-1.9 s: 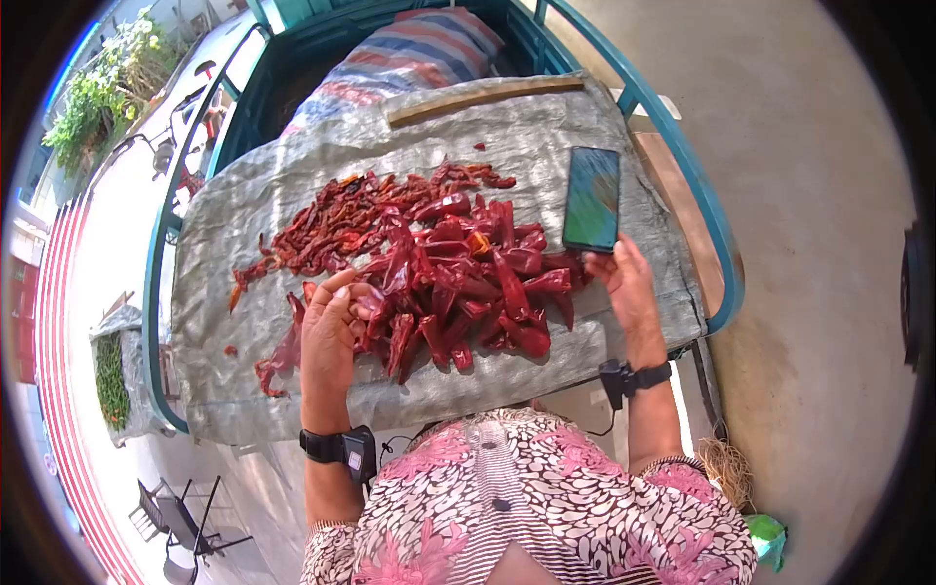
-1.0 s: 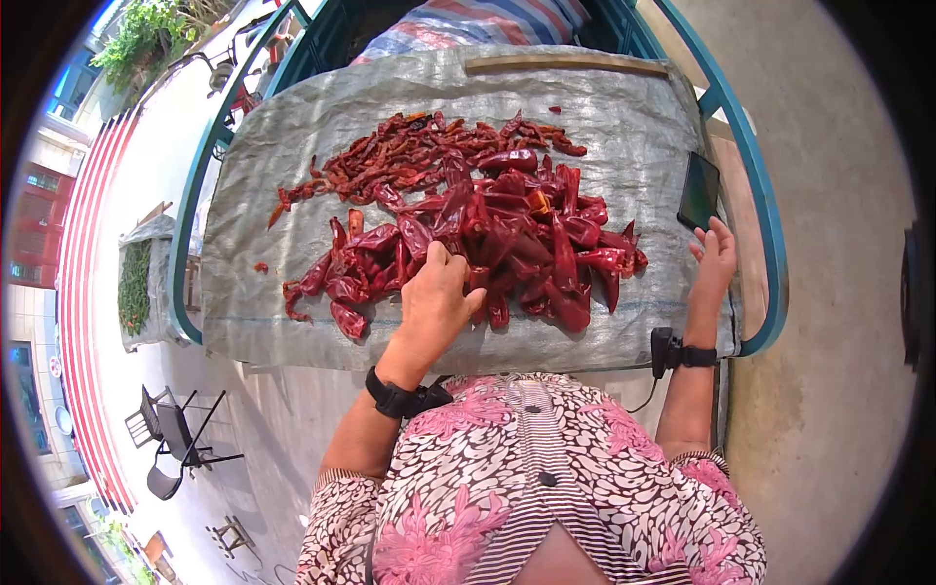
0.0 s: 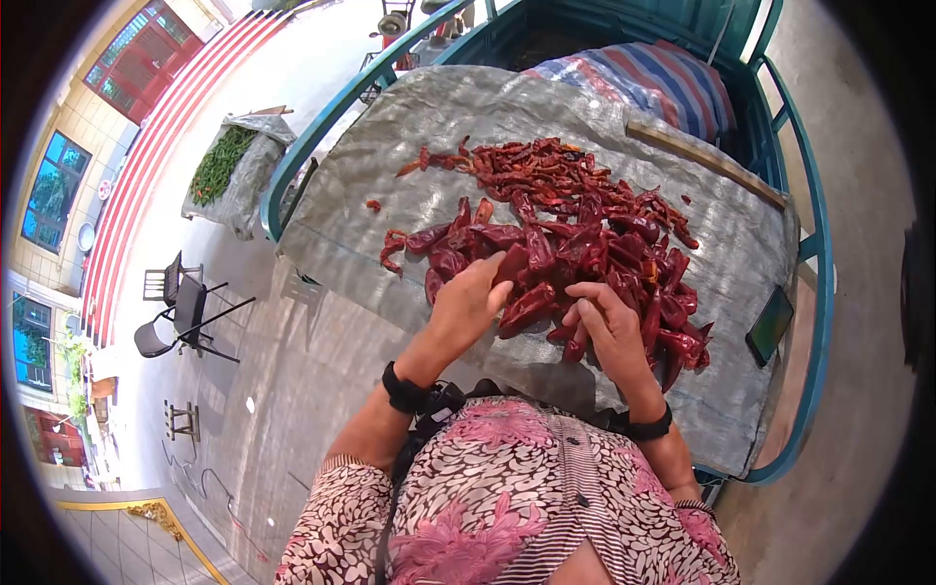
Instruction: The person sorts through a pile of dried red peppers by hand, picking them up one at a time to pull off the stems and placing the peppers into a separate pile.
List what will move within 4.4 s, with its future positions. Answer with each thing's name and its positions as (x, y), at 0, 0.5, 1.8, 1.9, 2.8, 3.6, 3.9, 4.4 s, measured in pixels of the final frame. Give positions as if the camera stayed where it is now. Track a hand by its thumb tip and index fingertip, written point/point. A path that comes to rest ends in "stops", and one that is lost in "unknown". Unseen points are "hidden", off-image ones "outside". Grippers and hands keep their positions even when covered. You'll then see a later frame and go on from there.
dried red pepper: hidden (455, 211) (459, 208) (462, 208) (432, 205) stops
dark dried red pepper: hidden hidden hidden hidden (508, 228) (476, 245) (476, 252) (457, 235)
left hand: (509, 284)/(503, 252) (457, 229)/(453, 203) (463, 212)/(448, 213) (466, 219)/(452, 220) (487, 235)/(489, 224) (456, 264)/(441, 261) (457, 247)/(459, 253) (437, 246)/(434, 227)
right hand: (582, 301)/(570, 288) (559, 311)/(550, 300) (485, 253)/(498, 223) (484, 246)/(501, 213) (518, 219)/(511, 215) (497, 253)/(497, 245) (457, 271)/(474, 239) (485, 238)/(486, 231)

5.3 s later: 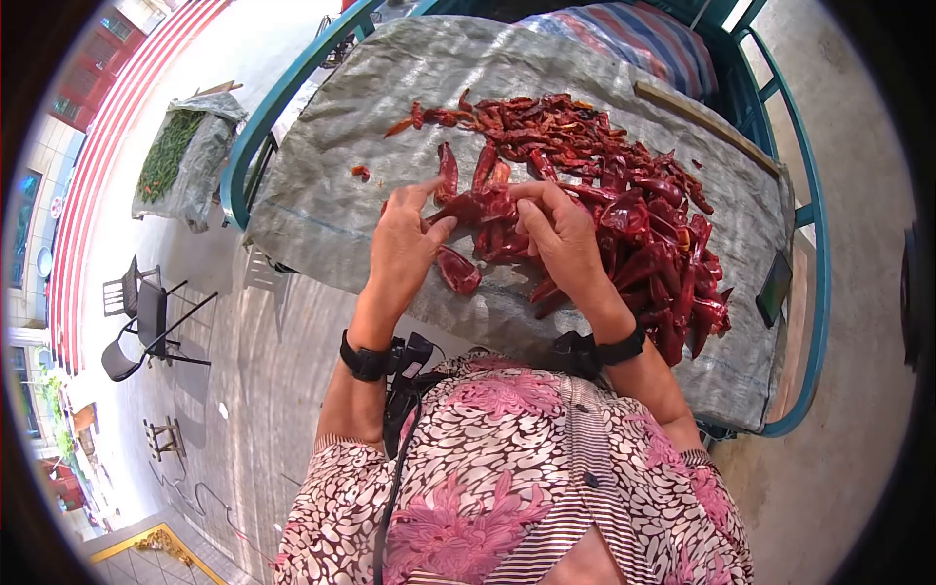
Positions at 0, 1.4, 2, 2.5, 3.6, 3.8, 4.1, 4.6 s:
dark dried red pepper: (458, 209) (454, 190) (466, 198) (456, 189) stops
left hand: (445, 220)/(445, 198) (456, 228)/(459, 197) (467, 218)/(453, 201) (488, 236)/(474, 227) (482, 237)/(467, 211) (501, 237)/(504, 201) (512, 223)/(515, 203) (498, 202)/(499, 178)
right hand: (522, 203)/(511, 195) (502, 246)/(505, 237) (521, 236)/(517, 222) (528, 216)/(526, 198) (587, 222)/(584, 211) (582, 223)/(581, 211) (570, 227)/(570, 212) (571, 207)/(570, 180)

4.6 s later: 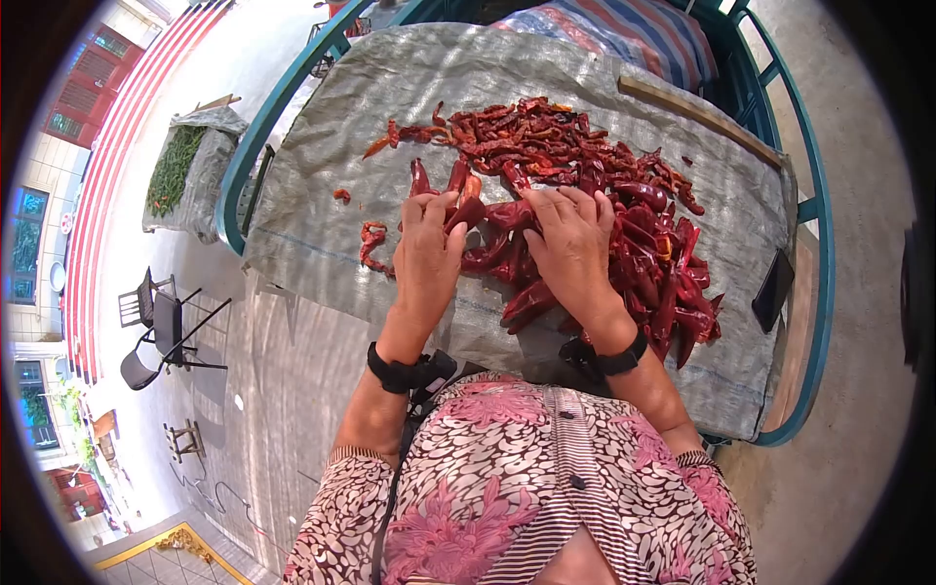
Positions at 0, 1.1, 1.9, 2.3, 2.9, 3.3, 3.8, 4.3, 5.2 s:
broad dried red pepper: hidden (498, 221) (496, 223) (496, 219) (514, 218) (474, 230) (481, 221) stops
glossy dried red pepper: hidden hidden hidden hidden hidden (503, 286) (512, 269) (520, 269) hidden
left hand: (459, 226)/(458, 202) (451, 229)/(452, 195) (487, 260)/(487, 238) (496, 220)/(481, 212) (510, 224)/(510, 211) (458, 220)/(453, 203) (508, 246)/(509, 277) (512, 279)/(515, 253) (535, 276)/(550, 247)
right hand: (535, 224)/(531, 198) (501, 261)/(499, 246) (517, 240)/(516, 225) (538, 233)/(534, 219) (538, 225)/(540, 210) (522, 282)/(510, 281) (520, 308)/(514, 301) (565, 255)/(556, 244) (583, 270)/(585, 251)

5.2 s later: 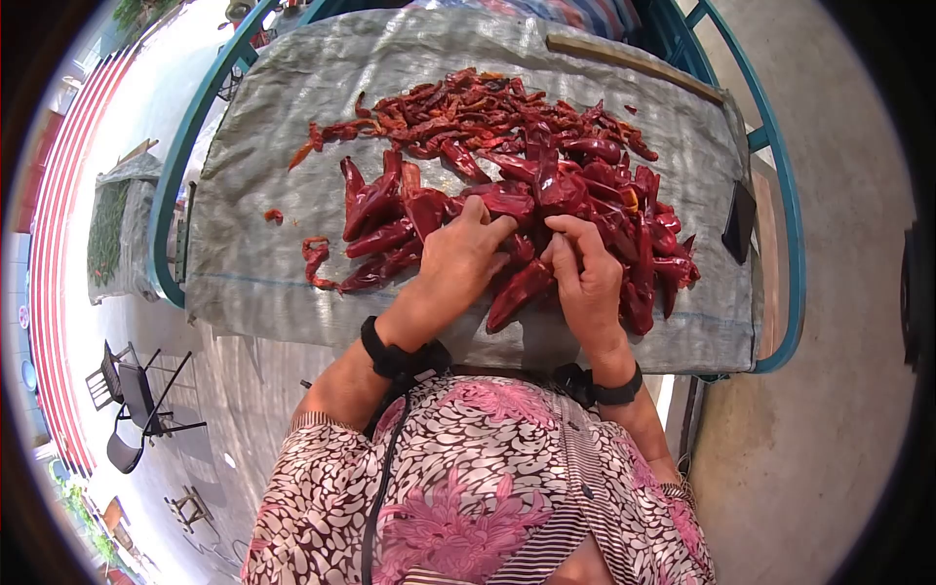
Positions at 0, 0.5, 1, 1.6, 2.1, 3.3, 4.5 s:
long dried red pepper: (518, 294) (518, 294) (518, 294) (518, 294) (544, 265) (526, 230) (477, 182)
wide dried red pepper: (502, 200) (504, 203) (519, 196) (483, 185) (495, 182) stops
left hand: (501, 257)/(511, 223) (489, 229)/(480, 211) (497, 214)/(507, 194) (480, 197)/(479, 164) (533, 289)/(537, 246) (513, 251)/(520, 215) (475, 199)/(464, 168)
right hand: (555, 240)/(554, 219) (545, 231)/(544, 207) (544, 217)/(550, 188) (550, 247)/(547, 225) (554, 280)/(550, 243) (535, 215)/(532, 204) (529, 273)/(525, 257)

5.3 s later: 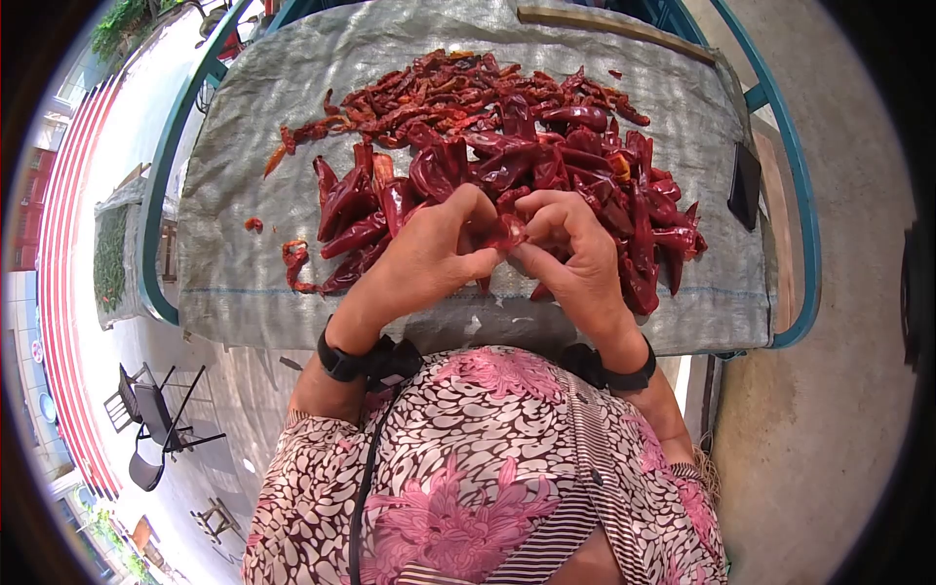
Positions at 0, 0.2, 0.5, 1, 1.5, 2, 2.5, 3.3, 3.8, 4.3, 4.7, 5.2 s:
short dried red pepper: (503, 234) (443, 188) (421, 179) (426, 179) (426, 179) (426, 179) (426, 179) hidden hidden hidden hidden hidden
slim dried red pepper: hidden (480, 267) (478, 259) (508, 241) (507, 239) (390, 172) (356, 160) stops
plump dried red pepper: hidden hidden (517, 215) (517, 215) (511, 217) (506, 218) (517, 229) (484, 197) (460, 159) (422, 133) stops
shiny dried red pepper: hidden hidden hidden hidden hidden hidden hidden hidden hidden (484, 181) (512, 218) (455, 162)
left hand: (497, 252)/(486, 226) (455, 204)/(421, 180) (438, 191)/(414, 158) (481, 222)/(453, 239) (507, 258)/(507, 236) (415, 180)/(392, 142) (498, 232)/(500, 213) (498, 212)/(506, 170) (460, 181)/(456, 152) (457, 201)/(455, 144) (500, 242)/(505, 192) (481, 210)/(477, 165)
right hand: (515, 247)/(527, 222) (506, 252)/(513, 231) (477, 291)/(480, 271) (538, 269)/(543, 252) (522, 241)/(526, 214) (518, 233)/(518, 192) (506, 252)/(516, 202) (556, 187)/(571, 171) (552, 196)/(547, 168) (508, 189)/(496, 163) (525, 209)/(522, 200) (551, 222)/(538, 188)

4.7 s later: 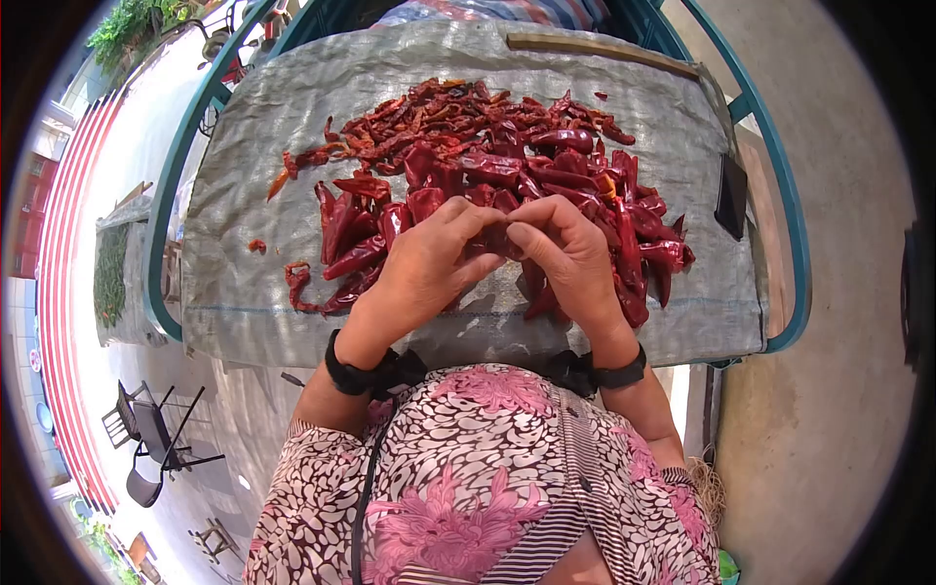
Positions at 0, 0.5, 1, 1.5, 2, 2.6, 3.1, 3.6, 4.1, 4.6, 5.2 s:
shiny dried red pepper: (500, 237) (448, 187) (434, 187) (434, 187) (434, 187) hidden hidden hidden hidden hidden hidden
dark dried red pepper: hidden (512, 219) (510, 217) (412, 187) (394, 191) (394, 191) (394, 191) (394, 191) hidden hidden hidden
long dried red pepper: hidden hidden hidden (505, 204) (497, 210) (426, 176) (429, 180) (429, 180) (429, 180) hidden hidden
wrinkled dried red pepper: hidden hidden hidden hidden hidden (531, 227) (498, 228) (486, 207) hidden hidden hidden
dried red pepper: hidden hidden hidden hidden hidden hidden hidden hidden (499, 192) (472, 214) (457, 189)
left hand: (492, 260)/(495, 214) (473, 231)/(469, 189) (504, 248)/(498, 213) (436, 200)/(417, 143) (503, 242)/(503, 208) (422, 191)/(417, 161) (498, 245)/(492, 189) (478, 232)/(471, 213) (418, 201)/(406, 155) (461, 206)/(457, 188) (466, 203)/(456, 174)
right hand: (513, 229)/(511, 221) (541, 241)/(527, 210) (543, 223)/(540, 202) (504, 222)/(516, 198) (519, 223)/(523, 221) (529, 231)/(542, 199) (525, 227)/(531, 192) (540, 219)/(540, 201) (503, 218)/(519, 168) (499, 244)/(514, 197) (535, 239)/(539, 199)

